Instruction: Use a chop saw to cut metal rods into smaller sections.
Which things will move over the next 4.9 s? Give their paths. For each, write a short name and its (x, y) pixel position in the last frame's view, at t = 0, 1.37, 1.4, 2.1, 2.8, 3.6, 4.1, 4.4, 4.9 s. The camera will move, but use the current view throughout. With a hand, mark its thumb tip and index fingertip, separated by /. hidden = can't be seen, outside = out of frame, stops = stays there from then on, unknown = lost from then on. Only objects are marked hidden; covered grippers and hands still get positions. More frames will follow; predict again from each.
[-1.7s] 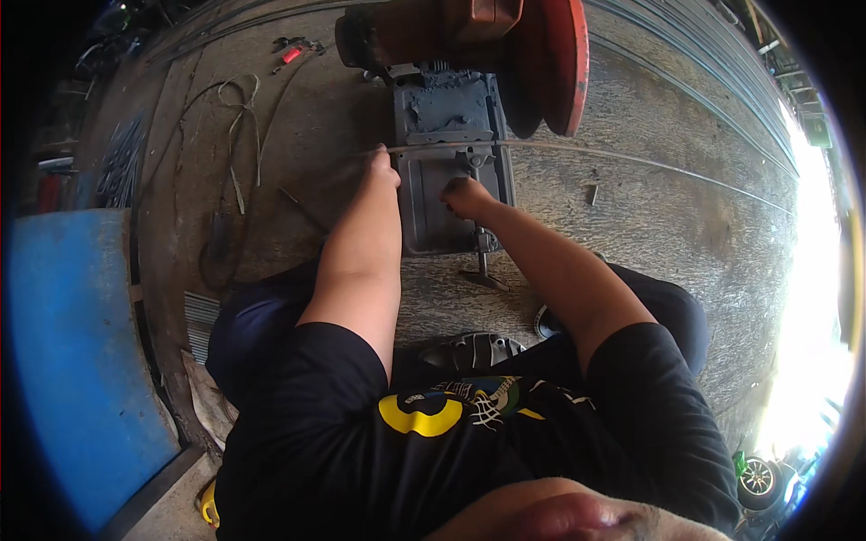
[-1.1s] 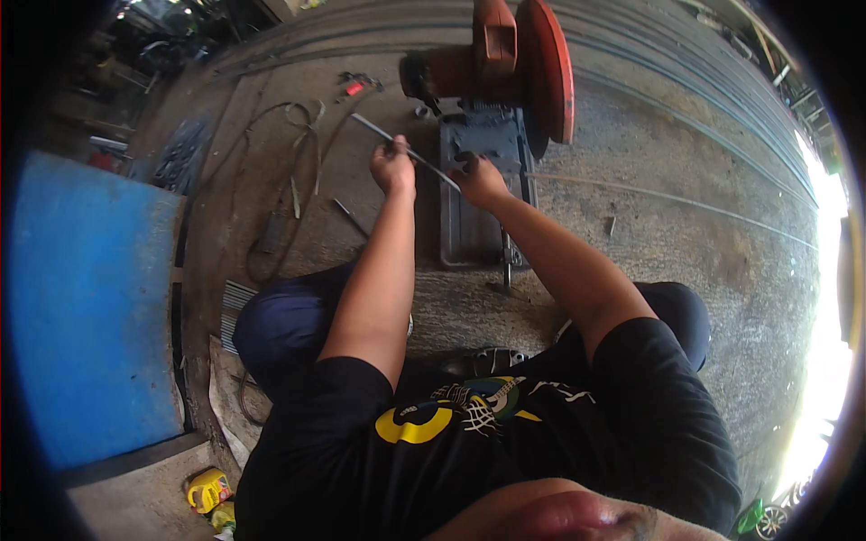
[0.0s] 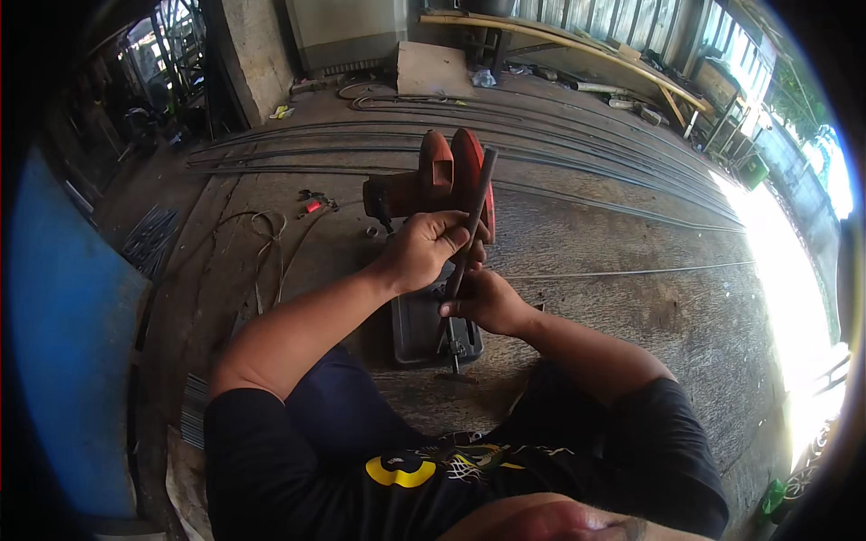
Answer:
short metal rod: (467, 243) (457, 254) (456, 254) (461, 260) (455, 265) (532, 250) (496, 325) (485, 317) (488, 313)
left hand: (468, 228)/(484, 239) (467, 241)/(471, 238) (466, 240)/(471, 238) (474, 256)/(471, 249) (464, 240)/(465, 235) (453, 170)/(448, 156) (423, 138)/(429, 146) stops
right hand: (445, 311)/(451, 296) (447, 317)/(441, 303) (446, 317)/(442, 302) (447, 320)/(438, 310) (454, 299)/(434, 304) (540, 232)/(522, 240) (503, 301)/(491, 315) (484, 301)/(478, 319) (486, 298)/(483, 316)

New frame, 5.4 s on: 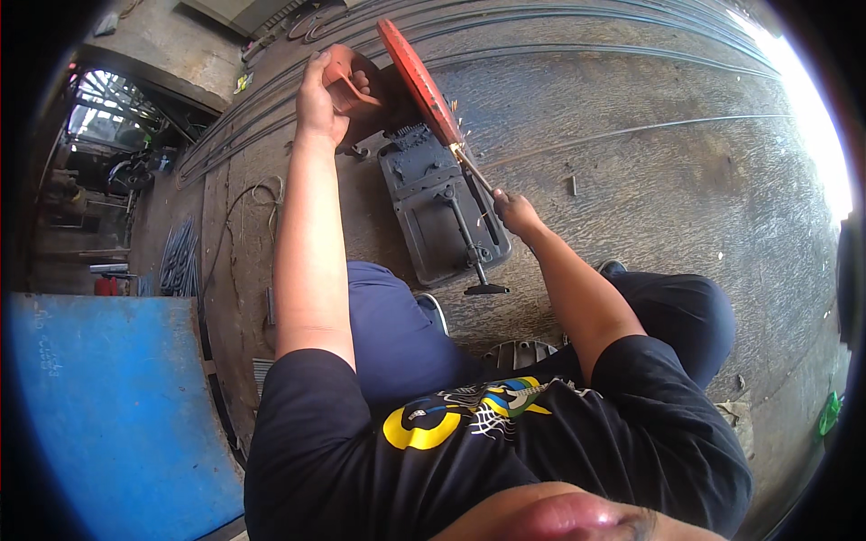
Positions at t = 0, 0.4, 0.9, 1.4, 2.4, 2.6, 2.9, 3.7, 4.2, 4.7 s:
short metal rod: (503, 204) (501, 206) (499, 204) (498, 203) (499, 206) (496, 210) (491, 213) (489, 226) stops
right hand: (495, 192)/(498, 211) (490, 193)/(493, 205) (490, 193)/(493, 200) (488, 195)/(496, 203) (487, 201)/(496, 206) (487, 200)/(495, 209) (485, 199)/(491, 211) (486, 203)/(478, 217) stops

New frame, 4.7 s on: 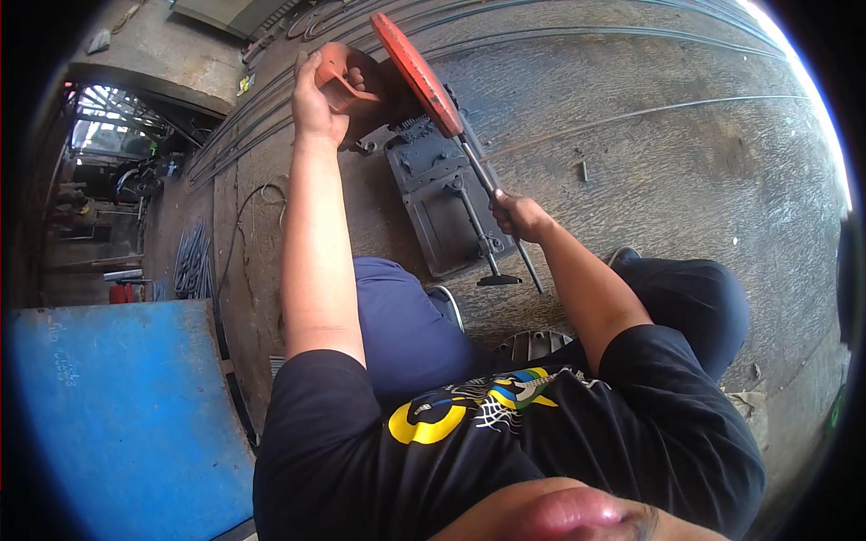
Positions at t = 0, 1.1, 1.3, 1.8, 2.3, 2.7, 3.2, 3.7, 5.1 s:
short metal rod: (503, 211) (508, 197) (505, 195) (506, 195) (503, 194) (503, 192) (501, 205) (503, 214) (501, 214)
right hand: (497, 189)/(494, 208) (499, 174)/(495, 196) (493, 174)/(491, 198) (491, 176)/(491, 188) (490, 177)/(492, 187) (490, 176)/(498, 187) (485, 180)/(483, 192) (487, 180)/(489, 203) (488, 181)/(490, 205)

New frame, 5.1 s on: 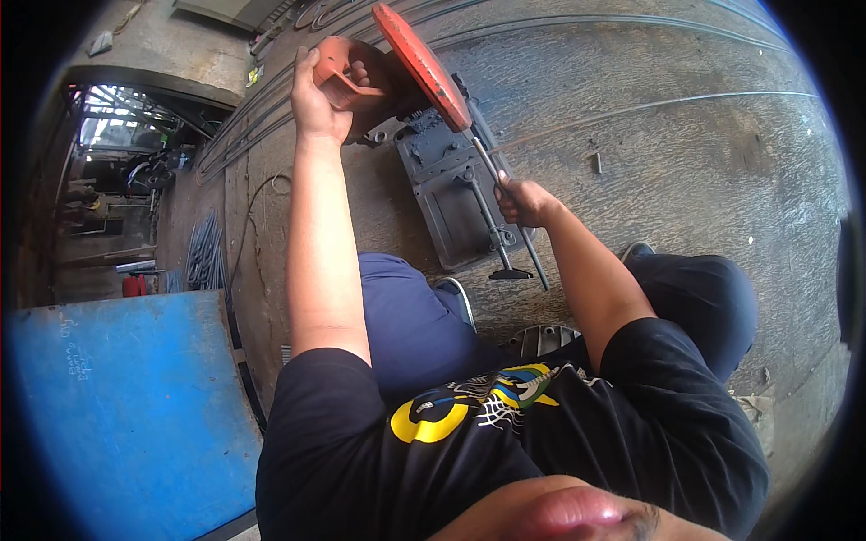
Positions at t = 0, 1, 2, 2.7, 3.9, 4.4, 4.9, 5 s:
short metal rod: (513, 207) (517, 200) (516, 195) (579, 121) (548, 104) stops
right hand: (499, 173)/(501, 197) (498, 173)/(503, 188) (500, 173)/(496, 189) (544, 107)/(556, 107) (513, 117)/(520, 120) stops

